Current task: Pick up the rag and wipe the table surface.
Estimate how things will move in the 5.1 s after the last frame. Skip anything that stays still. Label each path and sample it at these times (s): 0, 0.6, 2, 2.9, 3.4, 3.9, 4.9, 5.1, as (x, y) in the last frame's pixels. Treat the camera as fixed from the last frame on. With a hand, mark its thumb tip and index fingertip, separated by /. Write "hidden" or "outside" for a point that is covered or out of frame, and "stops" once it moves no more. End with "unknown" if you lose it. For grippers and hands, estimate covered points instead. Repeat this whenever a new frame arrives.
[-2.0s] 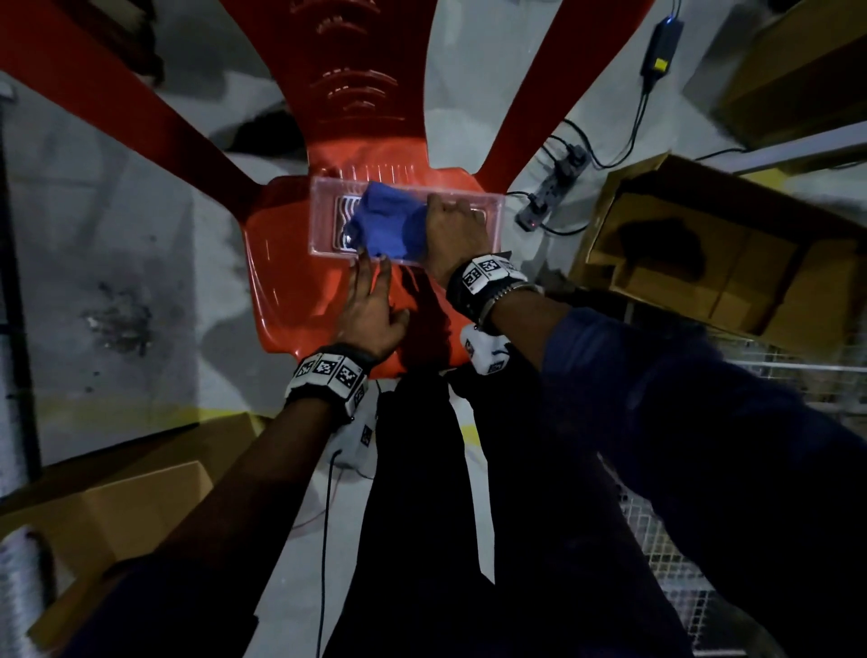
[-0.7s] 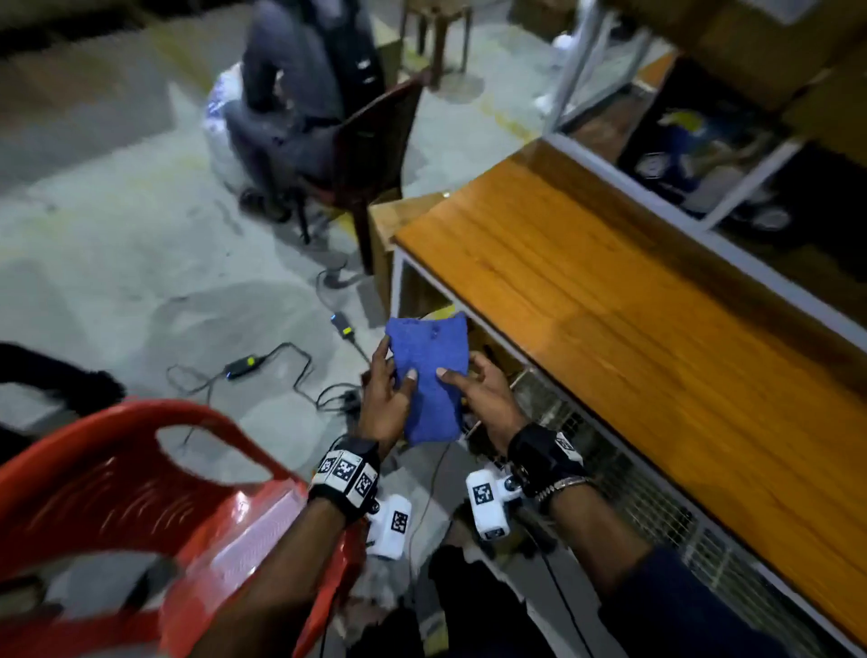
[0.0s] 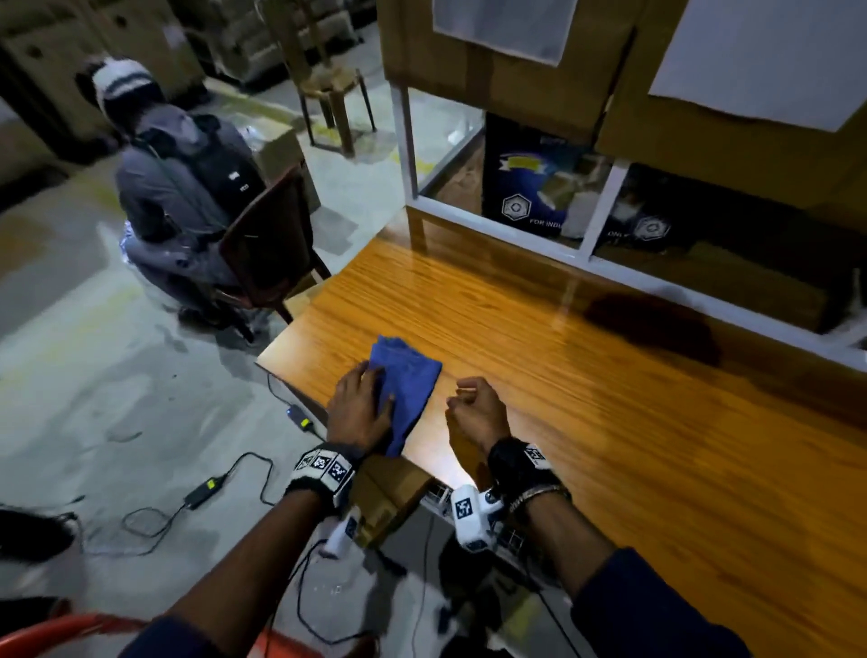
blue rag: (401, 388) (353, 355) (339, 329) (423, 311) (371, 256) (424, 278) (401, 217) (423, 219)
left hand: (394, 395)/(381, 374) (376, 374)/(375, 343) (362, 332)/(361, 310) (437, 328)/(442, 305) (391, 258)/(387, 243) (441, 294)/(444, 273) (420, 232)/(420, 205) (441, 229)/(437, 202)
right hand: (450, 400)/(456, 388) (444, 375)/(476, 344) (459, 371)/(473, 339) (482, 334)/(481, 299) (486, 332)/(487, 291) (483, 329)/(499, 285) (485, 326)/(506, 276) (485, 326)/(507, 276)

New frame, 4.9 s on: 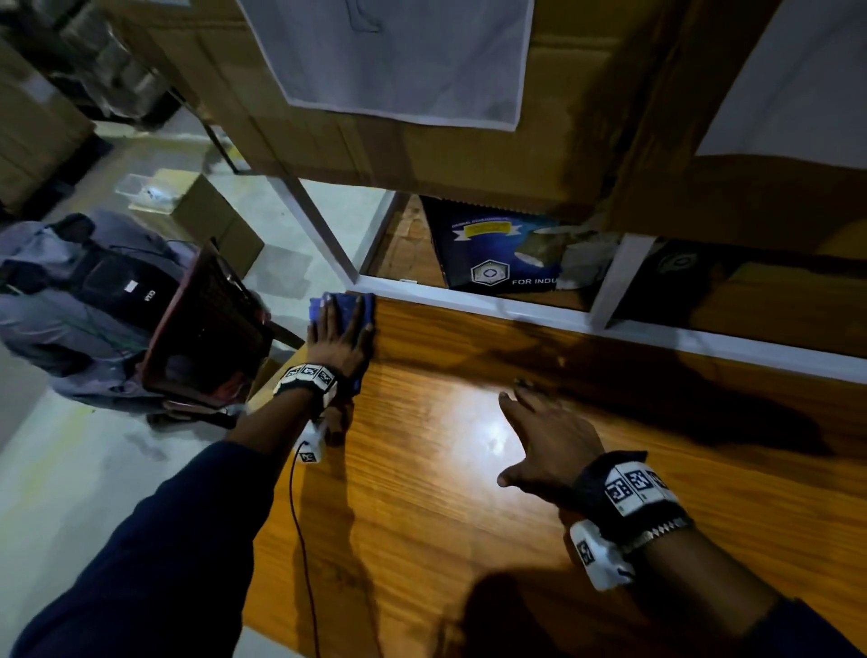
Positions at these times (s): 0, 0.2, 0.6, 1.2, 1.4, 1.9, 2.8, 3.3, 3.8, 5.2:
blue rag: (343, 326) (371, 325) (503, 358) (541, 365) (452, 352) (542, 367) (409, 383) (595, 438) (452, 419) (356, 466)
left hand: (373, 338)/(363, 300) (400, 331)/(383, 296) (534, 373)/(511, 333) (570, 382)/(549, 340) (484, 357)/(458, 325) (574, 373)/(548, 336) (441, 384)/(415, 352) (633, 463)/(606, 410) (486, 436)/(460, 405) (382, 494)/(362, 439)
right hand: (494, 479)/(502, 386) (495, 478)/(503, 387) (538, 488)/(538, 423) (632, 487)/(638, 433) (632, 490)/(636, 428) (648, 506)/(645, 427) (670, 512)/(663, 436) (675, 519)/(664, 444) (668, 516)/(658, 443) (663, 513)/(657, 438)

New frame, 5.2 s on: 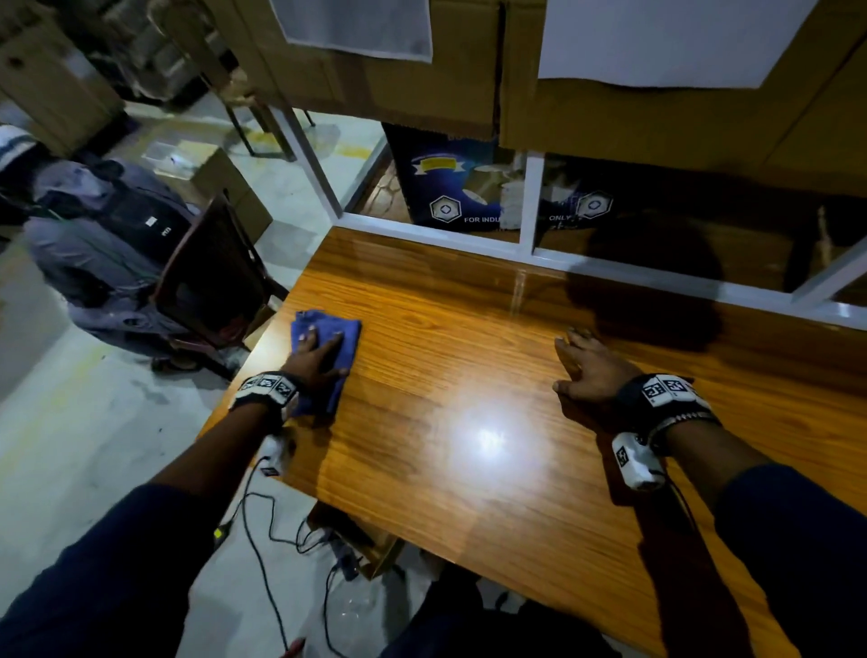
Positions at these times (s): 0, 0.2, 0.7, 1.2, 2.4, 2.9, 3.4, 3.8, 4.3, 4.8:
blue rag: (325, 351) (356, 350) (505, 399) (321, 380) (291, 415) (457, 483) (463, 488) (526, 501) (611, 547) (423, 475)
left hand: (344, 374)/(333, 334) (371, 383)/(364, 344) (513, 448)/(519, 404) (347, 400)/(334, 365) (318, 441)/(310, 401) (488, 535)/(481, 485) (381, 458)/(369, 414) (384, 462)/(373, 417) (382, 474)/(374, 419) (369, 464)/(371, 418)
right hand: (554, 384)/(559, 334) (554, 385)/(559, 335) (555, 389)/(560, 337) (555, 388)/(559, 338) (485, 462)/(505, 406) (504, 459)/(510, 428) (409, 507)/(435, 464) (490, 527)/(496, 484) (564, 548)/(596, 513) (392, 497)/(411, 459)

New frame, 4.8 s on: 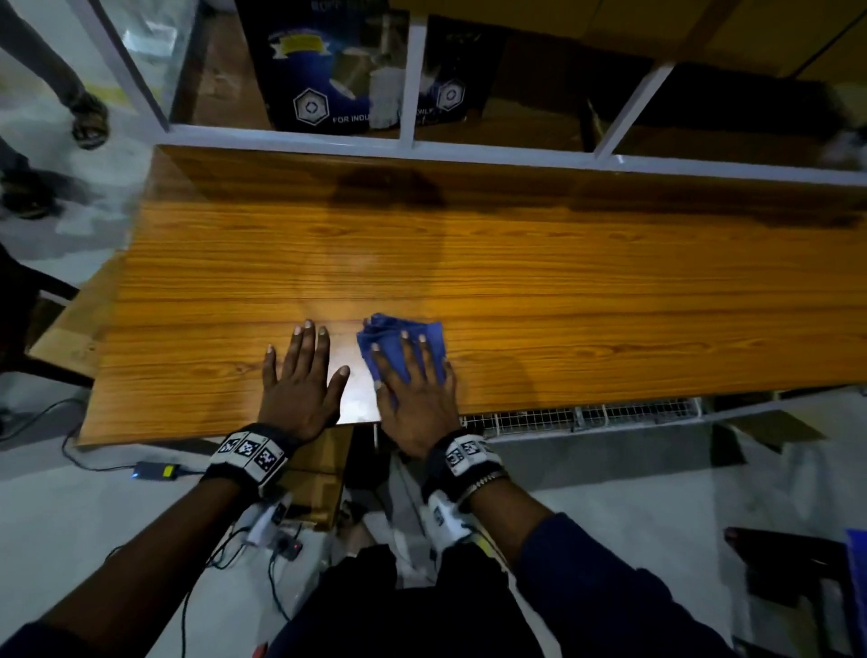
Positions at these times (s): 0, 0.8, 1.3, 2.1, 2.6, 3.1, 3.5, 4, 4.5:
blue rag: (404, 354) (418, 324) (502, 320) (367, 285) (516, 274) (403, 256) (402, 247) (479, 234) (371, 199)
left hand: (342, 370)/(322, 331) (325, 351)/(307, 298) (308, 344)/(298, 317) (303, 332)/(289, 256) (303, 330)/(291, 256) (302, 332)/(287, 245) stops
right hand: (381, 386)/(385, 346) (391, 347)/(401, 313) (473, 331)/(484, 299) (339, 300)/(348, 270) (485, 279)/(499, 253) (375, 267)/(387, 239) (374, 261)/(384, 232) (451, 236)/(468, 216) (346, 213)/(353, 188)

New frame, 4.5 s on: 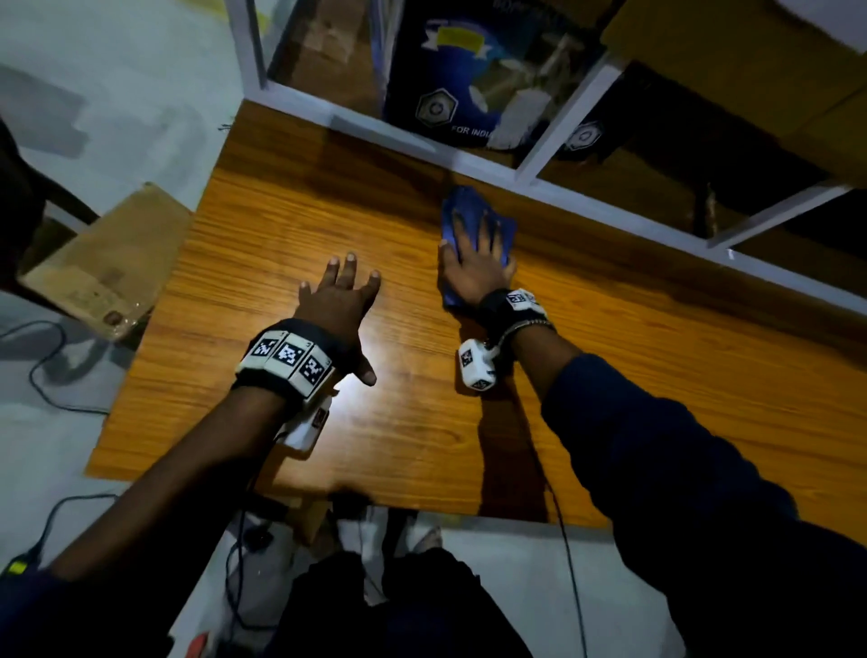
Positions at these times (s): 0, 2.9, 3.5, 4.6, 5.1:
blue rag: (477, 237) (571, 303) (691, 341) (663, 385) (675, 400)
left hand: (372, 386)/(374, 272) (461, 381)/(466, 289) (458, 378)/(467, 287) (463, 425)/(451, 325) (462, 425)/(452, 325)
right hand: (446, 247)/(458, 217) (542, 306)/(551, 276) (657, 331)/(676, 319) (631, 383)/(644, 359) (642, 394)/(658, 373)

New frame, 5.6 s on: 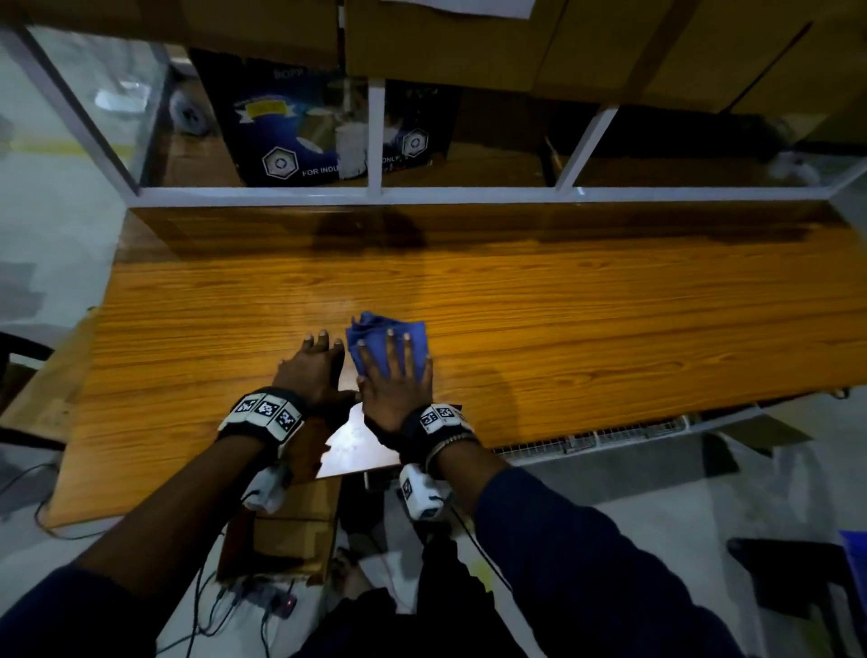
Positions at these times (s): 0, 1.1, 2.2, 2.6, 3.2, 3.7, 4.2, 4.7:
blue rag: (389, 351) (478, 370) (615, 387) (675, 378) (716, 361) (560, 357) (624, 349) (710, 330)
left hand: (361, 400)/(337, 340) (361, 422)/(341, 352) (442, 416)/(393, 365) (502, 426)/(475, 345) (509, 427)/(479, 340) stops
right hand: (362, 379)/(367, 346) (454, 390)/(455, 368) (586, 398)/(598, 368) (648, 388)/(656, 360) (684, 367)/(698, 345) (536, 384)/(540, 351) (603, 364)/(601, 332) (685, 336)/(694, 315)

